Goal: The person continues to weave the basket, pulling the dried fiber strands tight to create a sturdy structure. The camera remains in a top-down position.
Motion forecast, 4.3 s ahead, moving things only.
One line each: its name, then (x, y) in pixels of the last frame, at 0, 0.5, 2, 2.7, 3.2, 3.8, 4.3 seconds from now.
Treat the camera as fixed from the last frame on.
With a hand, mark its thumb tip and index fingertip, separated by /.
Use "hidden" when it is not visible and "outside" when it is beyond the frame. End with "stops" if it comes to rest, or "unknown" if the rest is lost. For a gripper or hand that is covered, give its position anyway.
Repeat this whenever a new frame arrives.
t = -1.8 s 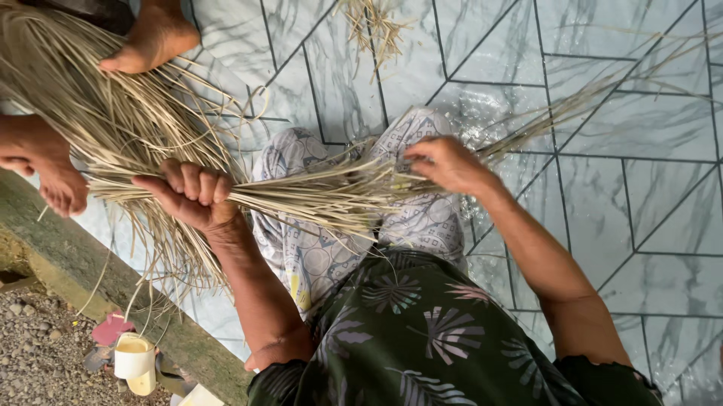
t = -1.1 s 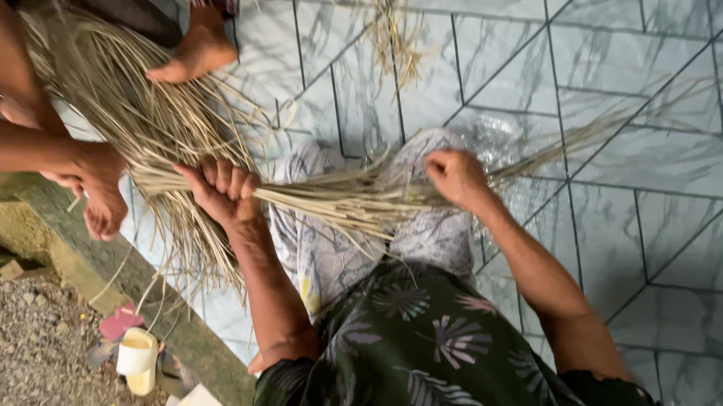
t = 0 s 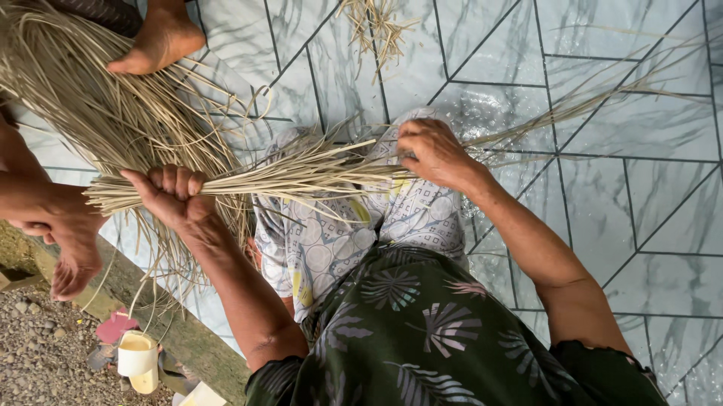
bundle of dried fiber strands: (271, 180) (274, 171) (285, 164) (303, 162) (291, 170) (293, 170) (296, 173)
left hand: (122, 173)/(159, 196) (127, 159)/(163, 181) (155, 152)/(180, 174) (161, 157)/(185, 182) (158, 166)/(183, 188) (158, 169)/(181, 190) (160, 174)/(183, 194)
right hand: (403, 166)/(400, 157) (392, 171)/(400, 170) (496, 120)/(492, 115) (382, 170)/(373, 165) (426, 201)/(422, 199) (427, 166)/(431, 163) (484, 140)/(480, 144)

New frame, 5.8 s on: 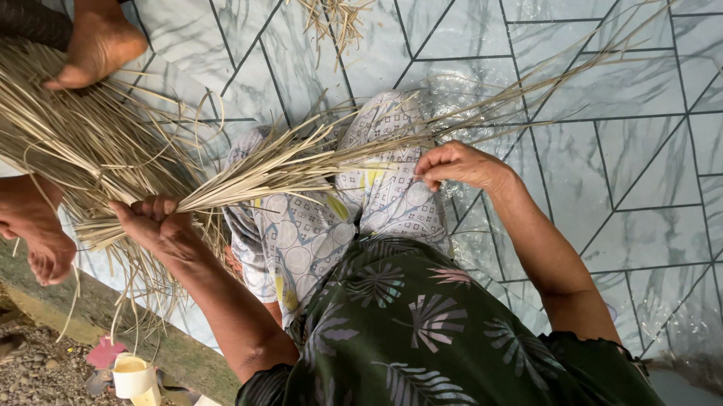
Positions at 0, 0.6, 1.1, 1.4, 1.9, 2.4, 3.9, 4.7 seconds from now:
bundle of dried fiber strands: (254, 180) (257, 182) (262, 183) (259, 183) (258, 183) (263, 187) (257, 211) (254, 237)
left hand: (110, 201)/(136, 218) (108, 201)/(138, 219) (109, 200)/(138, 221) (108, 200)/(138, 222) (107, 200)/(139, 222) (110, 200)/(143, 224) (95, 210)/(132, 228) (86, 218)/(126, 236)
right hand: (425, 179)/(418, 181) (445, 130)/(440, 124) (405, 140)/(403, 133) (421, 137)/(421, 134) (394, 146)/(389, 141) (424, 141)/(423, 141) (378, 142)/(375, 146) (351, 117)/(339, 115)

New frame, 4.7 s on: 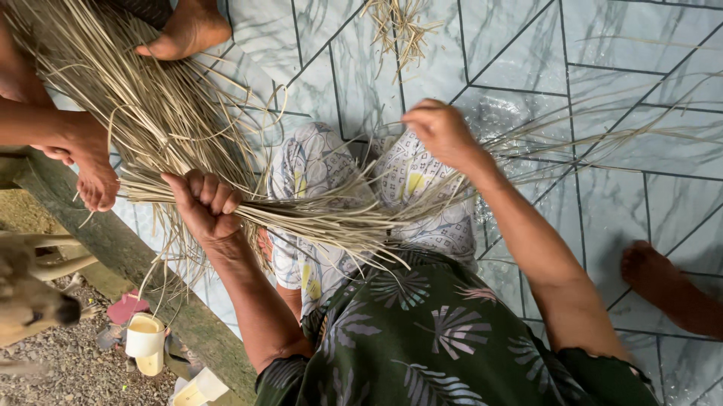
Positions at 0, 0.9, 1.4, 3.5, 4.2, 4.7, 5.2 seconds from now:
bundle of dried fiber strands: (303, 220) (319, 212) (303, 216) (331, 234) (352, 246) (353, 247) (352, 239)
left hand: (166, 174)/(192, 197) (187, 156)/(219, 182) (152, 176)/(187, 197) (175, 183)/(196, 214) (293, 148)/(290, 172) stops
right hand: (412, 126)/(402, 121) (312, 186)/(306, 186) (410, 128)/(407, 126) outside (509, 149)/(513, 147) (532, 148)/(528, 150) (430, 120)/(431, 114)

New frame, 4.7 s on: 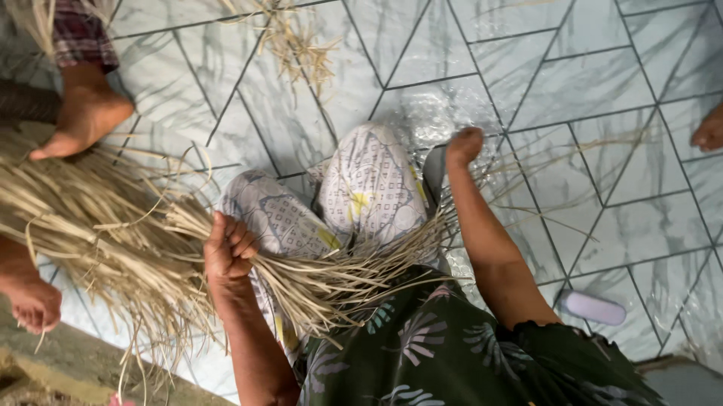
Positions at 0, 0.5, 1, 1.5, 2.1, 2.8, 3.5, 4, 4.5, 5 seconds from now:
bundle of dried fiber strands: (311, 288) (307, 280) (306, 279) (306, 283) (300, 283) (287, 282) (273, 269) (276, 229) (295, 214) (294, 219)
left hand: (216, 213)/(225, 236) (213, 212)/(222, 235) (210, 214)/(221, 236) (206, 216)/(217, 238) (203, 214)/(213, 237) (202, 213)/(211, 235) (163, 209)/(188, 234) (164, 216)/(190, 238) (169, 214)/(196, 231) (169, 213)/(195, 231)
right hand: (462, 127)/(460, 130) (347, 140)/(347, 133) (328, 189)/(307, 183) (441, 192)/(427, 182) (351, 110)/(357, 109) (319, 124)/(322, 122) (238, 281)/(236, 252) (414, 213)/(414, 213) unknown

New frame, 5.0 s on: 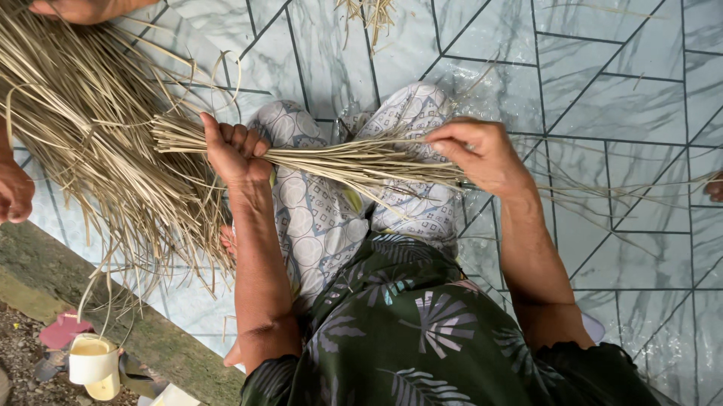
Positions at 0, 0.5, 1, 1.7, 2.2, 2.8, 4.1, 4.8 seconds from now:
right hand: (437, 143)/(427, 137) (387, 161)/(382, 161) (383, 158)/(383, 162) (479, 106)/(476, 107) (413, 134)/(412, 129) (418, 130)/(416, 131) (412, 152)/(409, 147) (403, 149)/(401, 149)

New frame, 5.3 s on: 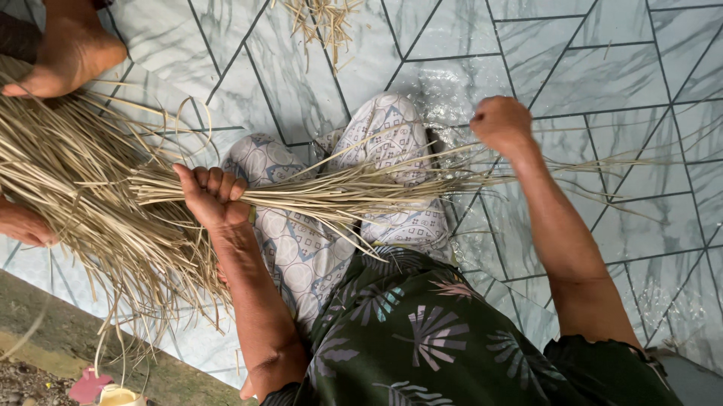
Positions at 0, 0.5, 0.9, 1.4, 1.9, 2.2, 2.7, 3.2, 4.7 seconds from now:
right hand: (473, 125)/(472, 129) (423, 165)/(414, 159) (408, 162)/(409, 166) (461, 128)/(460, 127) (509, 122)/(498, 114) (425, 178)/(420, 166) (412, 161)/(402, 157) (382, 182)/(378, 181) (416, 178)/(413, 175)

